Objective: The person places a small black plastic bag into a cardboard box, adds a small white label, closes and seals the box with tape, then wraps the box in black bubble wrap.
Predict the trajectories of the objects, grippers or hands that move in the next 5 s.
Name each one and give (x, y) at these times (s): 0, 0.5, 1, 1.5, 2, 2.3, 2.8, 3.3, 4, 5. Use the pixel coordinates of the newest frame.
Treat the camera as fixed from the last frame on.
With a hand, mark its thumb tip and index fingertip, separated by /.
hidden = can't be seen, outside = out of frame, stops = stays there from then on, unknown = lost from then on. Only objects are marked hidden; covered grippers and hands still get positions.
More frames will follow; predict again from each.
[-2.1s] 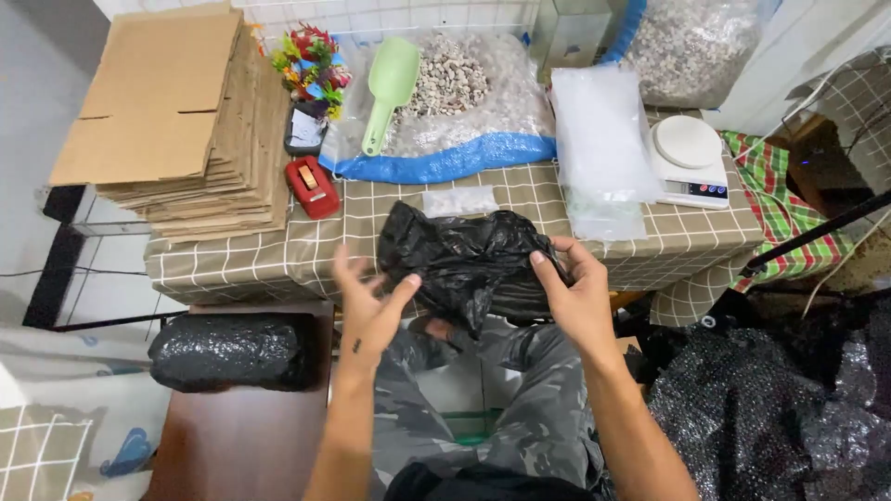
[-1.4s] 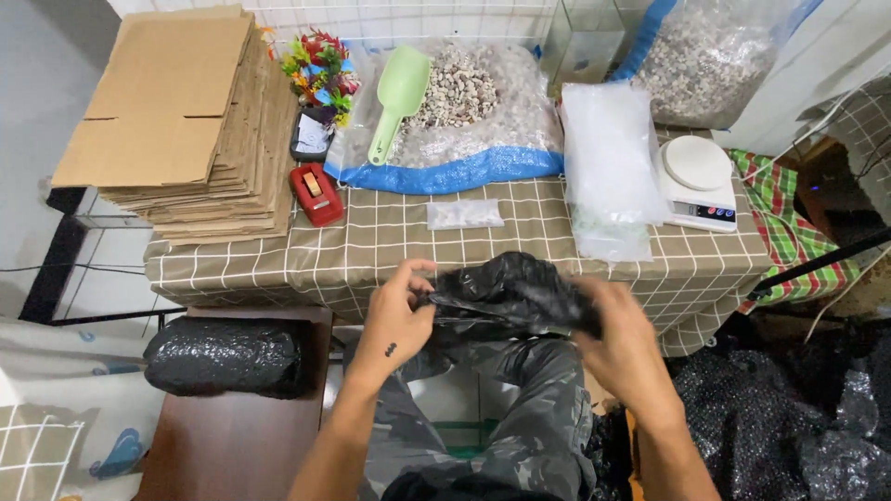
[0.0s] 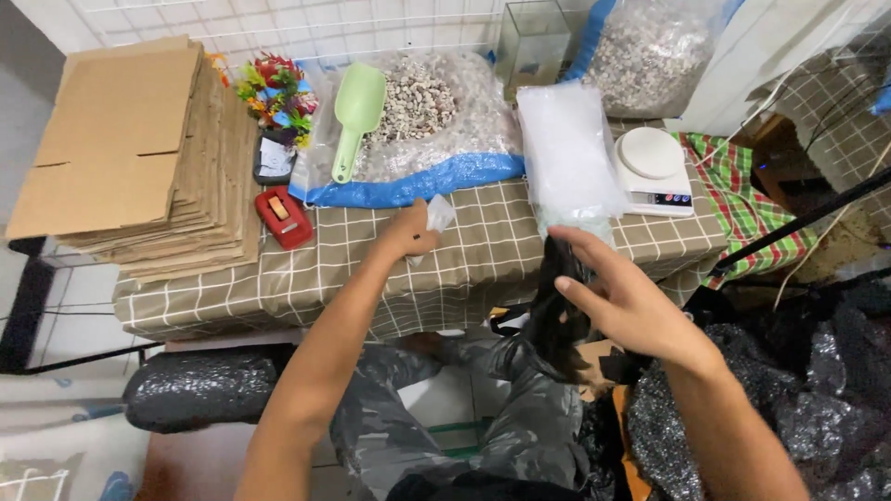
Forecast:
small black plastic bag: (560, 313) (474, 275) (417, 234) (422, 251) (432, 223) (448, 209) (456, 249) (467, 238) (416, 211) (418, 196)
small clear plastic packet: (436, 216) (356, 214) (401, 209) hidden hidden hidden hidden hidden hidden hidden
left hand: (440, 237)/(422, 215) (362, 207)/(362, 186) (410, 228)/(398, 209) (400, 236)/(393, 253) (419, 238)/(417, 228) (425, 204)/(421, 193) (432, 262)/(428, 263) (431, 244)/(434, 252) (248, 88)/(261, 81) (308, 39)/(307, 34)
right hand: (566, 289)/(545, 242) (418, 196)/(407, 174) (414, 122)/(381, 134) (444, 229)/(418, 211) (456, 201)/(438, 180) (474, 164)/(453, 142) (499, 262)/(466, 229) (512, 232)/(483, 201) (485, 157)/(466, 142) (476, 180)/(456, 159)

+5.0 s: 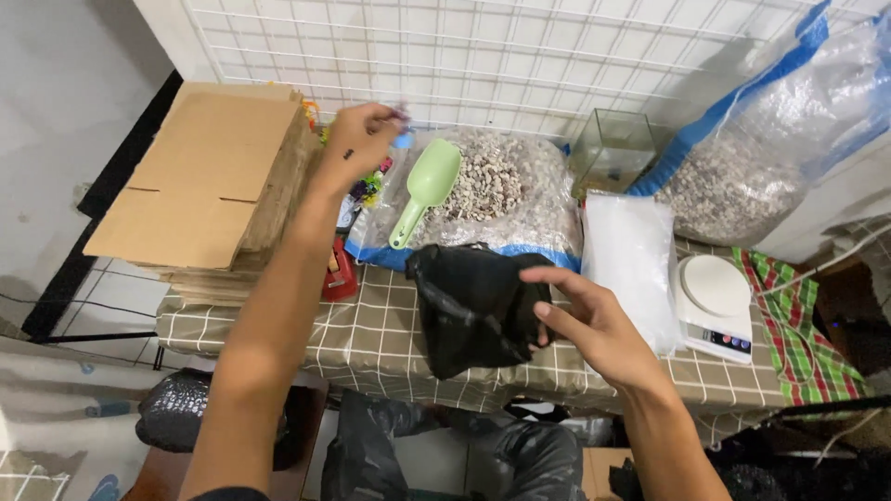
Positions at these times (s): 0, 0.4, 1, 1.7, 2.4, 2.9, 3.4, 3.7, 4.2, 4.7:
small black plastic bag: (477, 306) (487, 329) (489, 312) (488, 315) (495, 318) (516, 346) (516, 327) (502, 318) (507, 309) (513, 275)
small white label: hidden hidden hidden hidden (388, 143) (505, 351) hidden hidden hidden hidden
small artificial plant sprig: (398, 120) (521, 313) hidden hidden hidden hidden hidden hidden hidden hidden
left hand: (405, 121)/(405, 113) (497, 293)/(521, 272) (337, 213)/(338, 213) (335, 194)/(338, 196) (390, 144)/(395, 138) (533, 298)/(550, 308) (365, 203)/(375, 190) (332, 195)/(339, 196) (431, 255)/(412, 231) (454, 225)/(452, 272)
right hand: (541, 307)/(525, 278) (554, 301)/(545, 250) (546, 320)/(529, 289) (553, 322)/(539, 286) (565, 318)/(550, 287) (606, 295)/(567, 279) (598, 272)/(574, 261) (592, 295)/(584, 271) (540, 363)/(556, 275) (546, 253)/(551, 252)

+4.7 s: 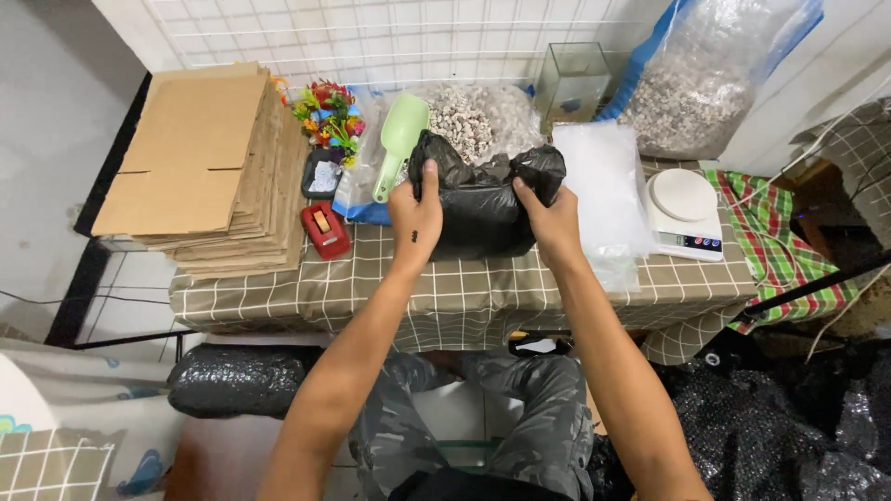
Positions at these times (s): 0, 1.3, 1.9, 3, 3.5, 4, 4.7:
small black plastic bag: (484, 203) (473, 254) (479, 250) (477, 234) (470, 242) (470, 238) (478, 243)
left hand: (422, 163)/(427, 207) (486, 209)/(485, 196) (471, 209)/(472, 218) (456, 231)/(442, 199) (453, 218)/(467, 213) (478, 247)/(482, 215) (482, 248)/(485, 223)
right hand: (512, 179)/(518, 180) (465, 209)/(481, 200) (486, 225)/(481, 224) (490, 213)/(485, 203) (476, 241)/(472, 217) (485, 226)/(490, 223) (489, 235)/(491, 226)

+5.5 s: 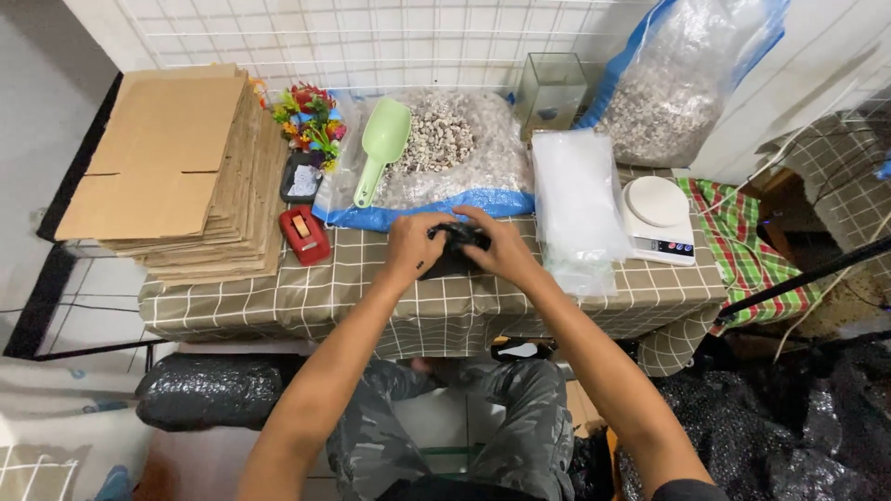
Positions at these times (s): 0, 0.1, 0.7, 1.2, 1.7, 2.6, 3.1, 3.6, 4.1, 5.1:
small black plastic bag: (457, 248) (462, 248) (452, 247) (458, 253) (458, 253) (450, 251) (443, 253) (450, 252) (434, 255) (433, 254)
left hand: (443, 230)/(456, 218) (445, 231)/(460, 221) (444, 236)/(456, 227) (440, 251)/(440, 260) (435, 271)/(444, 256) (418, 254)/(426, 258) (420, 248)/(429, 231) (424, 251)/(426, 256) (430, 265)/(437, 259) (426, 276)/(440, 263)
right hand: (463, 250)/(452, 210) (469, 236)/(459, 216) (463, 249)/(460, 238) (471, 256)/(470, 249) (471, 252)/(474, 251) (475, 244)/(474, 242) (477, 243)/(474, 243) (471, 270)/(484, 259) (439, 270)/(435, 235) (445, 265)/(439, 236)

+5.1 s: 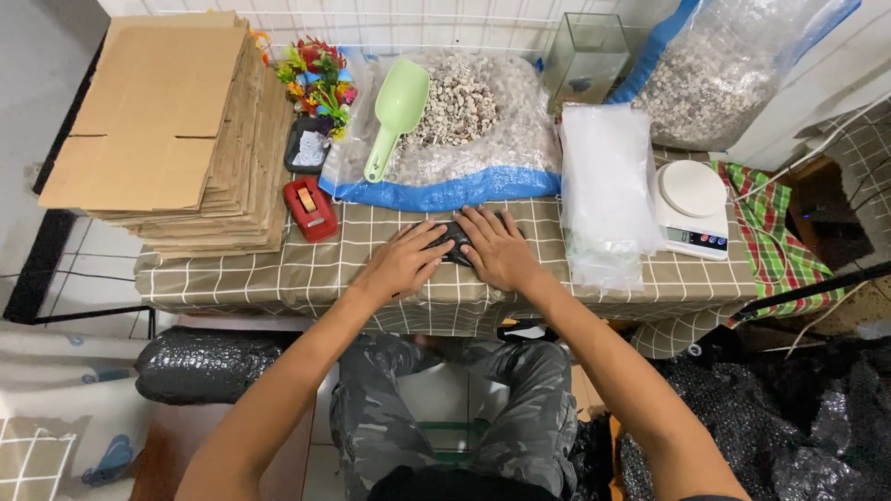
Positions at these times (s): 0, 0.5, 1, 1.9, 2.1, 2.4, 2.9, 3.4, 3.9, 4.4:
small black plastic bag: (454, 242) (454, 237) (451, 231) (469, 295) stops
brown cardboard box: (146, 117) (146, 117) (146, 117) (148, 116) (164, 115) (106, 61) (496, 231) (473, 368) (464, 336) (524, 327)
left hand: (440, 260)/(455, 245) (438, 257)/(456, 244) (425, 231)/(444, 228) (225, 223)/(176, 157) (184, 216)/(193, 175) (47, 154)/(72, 109) (483, 375)/(493, 363) (488, 429)/(464, 328) (432, 365)/(452, 353) (421, 370)/(420, 323)
right hand: (461, 248)/(456, 217) (462, 247)/(455, 215) (473, 242)/(464, 220) (415, 295)/(401, 267) (408, 335)/(395, 300) (422, 344)/(410, 304) (529, 271)/(475, 254) (480, 493)/(475, 354) (506, 397)/(491, 331) (590, 326)/(604, 317)

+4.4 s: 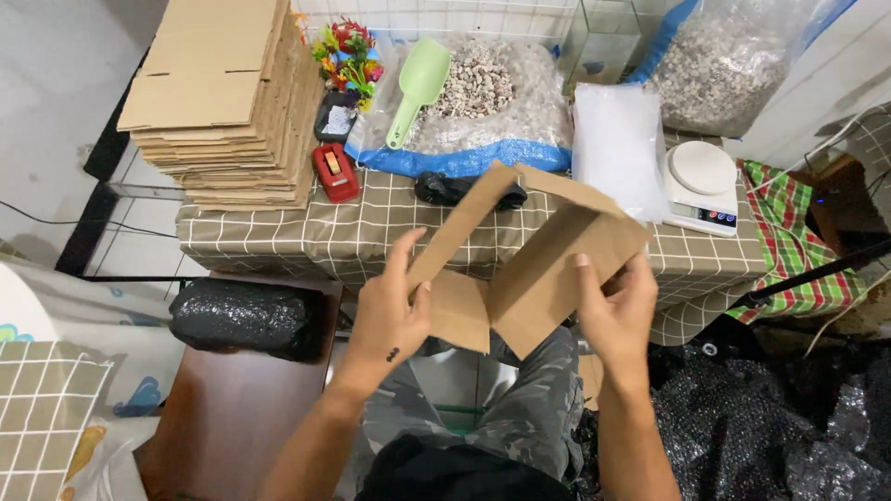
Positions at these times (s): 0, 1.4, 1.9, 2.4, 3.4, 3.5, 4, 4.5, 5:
brown cardboard box: (522, 257) (425, 290) (431, 296) (414, 297) (489, 235) (486, 223) (485, 249) (491, 264) (434, 256)
left hand: (425, 288)/(426, 246) (408, 285)/(404, 234) (413, 286)/(409, 240) (388, 283)/(385, 234) (412, 261)/(413, 216) (423, 250)/(425, 193) (441, 288)/(414, 211) (418, 295)/(438, 194) (397, 266)/(371, 162)

